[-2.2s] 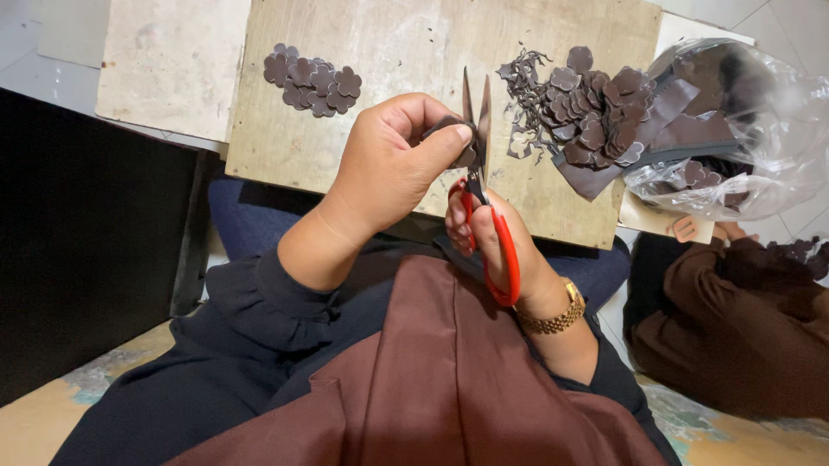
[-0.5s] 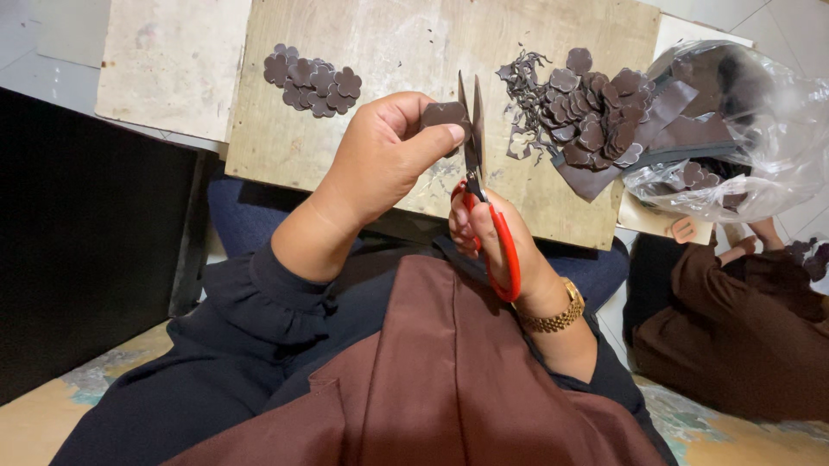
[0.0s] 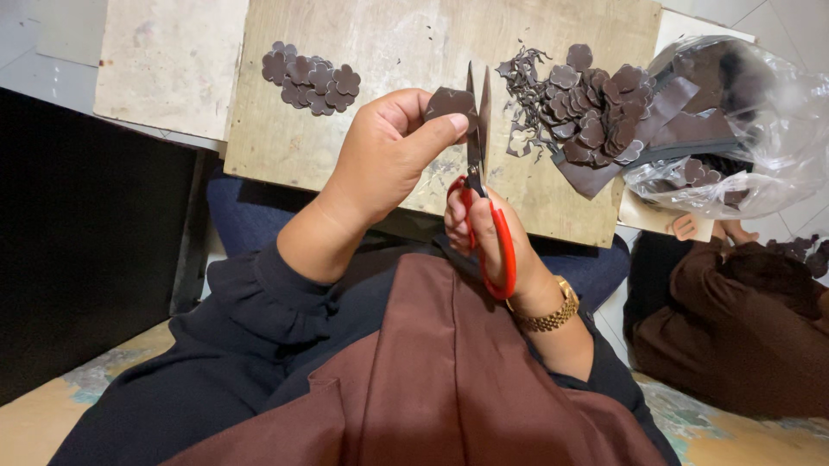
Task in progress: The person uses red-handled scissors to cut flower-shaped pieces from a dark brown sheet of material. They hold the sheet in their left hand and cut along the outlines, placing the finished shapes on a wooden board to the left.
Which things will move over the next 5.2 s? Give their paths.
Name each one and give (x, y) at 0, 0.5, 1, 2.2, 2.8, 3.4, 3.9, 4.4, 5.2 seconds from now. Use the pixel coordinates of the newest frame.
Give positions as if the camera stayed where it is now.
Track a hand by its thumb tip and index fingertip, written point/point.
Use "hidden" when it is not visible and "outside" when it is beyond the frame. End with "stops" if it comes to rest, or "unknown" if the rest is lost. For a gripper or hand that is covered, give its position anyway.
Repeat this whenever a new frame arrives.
dark brown flower-shaped piece: (451, 113) (457, 120) (454, 113) (452, 112) (449, 113) (445, 117) (442, 122) stops
left hand: (457, 121)/(465, 120) (465, 130)/(465, 133) (460, 122)/(464, 125) (455, 123)/(456, 127) (452, 127)/(447, 137) (449, 130)/(433, 146) (444, 132)/(428, 151) stops

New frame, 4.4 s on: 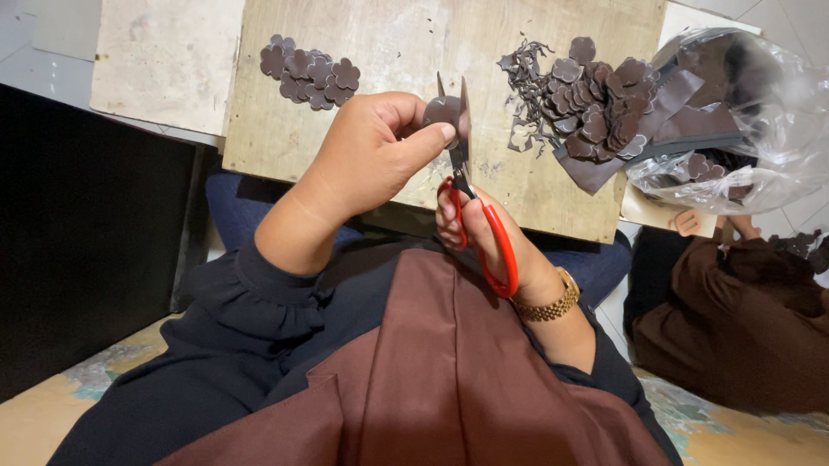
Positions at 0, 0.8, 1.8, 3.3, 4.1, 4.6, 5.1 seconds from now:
dark brown flower-shaped piece: (443, 120) (444, 123) (450, 128) (463, 138) (451, 130) (442, 133) (438, 133)
left hand: (447, 129)/(434, 146) (448, 131)/(434, 150) (453, 131)/(452, 122) (461, 134)/(460, 126) (455, 131)/(459, 106) (447, 136)/(426, 91) (442, 134)/(411, 92)
right hand: (471, 201)/(450, 220) (473, 201)/(445, 220) (476, 205)/(447, 221) (488, 212)/(437, 215) (473, 214)/(438, 209) stops

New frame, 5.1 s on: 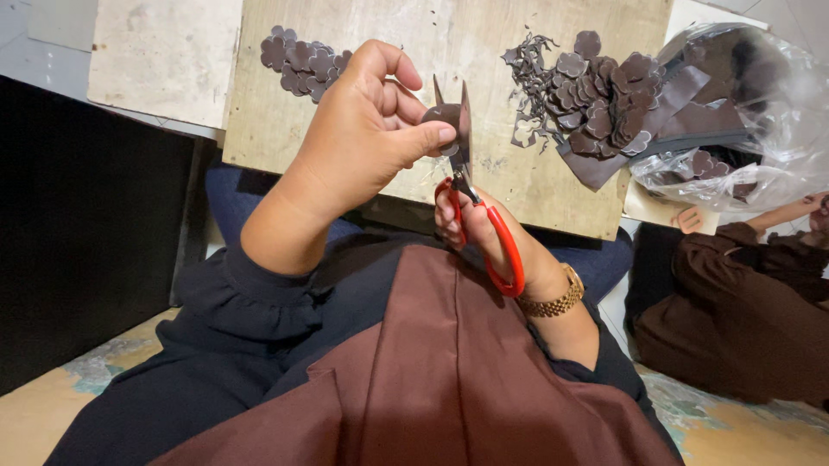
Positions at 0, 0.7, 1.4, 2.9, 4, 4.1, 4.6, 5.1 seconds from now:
red-handled scissors: (462, 185) (469, 184) (479, 182) (478, 172) (471, 180) (471, 180) (496, 164) (491, 173)
dark brown flower-shaped piece: (442, 128) (453, 130) (467, 146) (464, 136) (448, 142) (447, 142) (440, 118) (442, 105)
left hand: (446, 129)/(414, 86) (455, 135)/(434, 96) (468, 140)/(460, 130) (463, 126)/(456, 120) (455, 123)/(458, 129) (454, 125)/(457, 130) (452, 119)/(459, 108) (442, 110)/(451, 99)
right hand: (474, 208)/(447, 221) (473, 201)/(441, 212) (487, 205)/(450, 218) (483, 189)/(459, 209) (480, 205)/(443, 200) (476, 203)/(449, 215) (498, 184)/(473, 202) (475, 199)/(461, 197)

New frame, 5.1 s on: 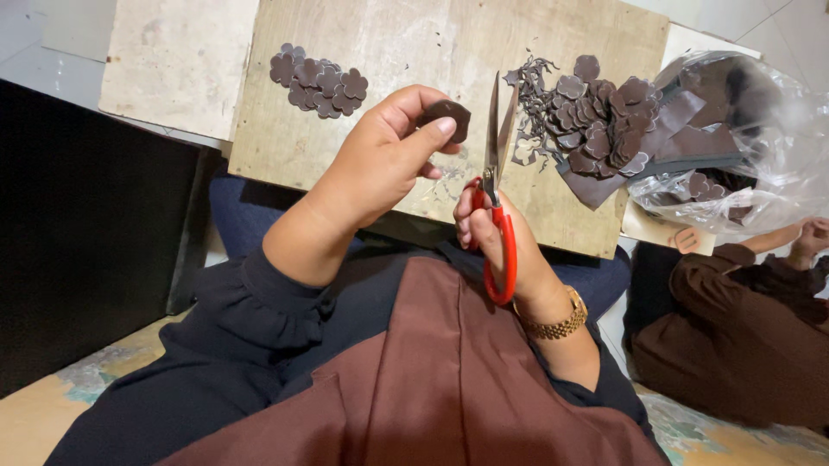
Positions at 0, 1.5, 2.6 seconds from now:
red-handled scissors: (491, 189) (479, 196) (474, 200)
dark brown flower-shaped piece: (444, 123) (455, 135) (451, 146)
left hand: (445, 127)/(453, 117) (459, 141)/(437, 109) (455, 150)/(432, 123)
right hand: (475, 214)/(461, 212) (482, 219)/(464, 235) (483, 225)/(455, 232)

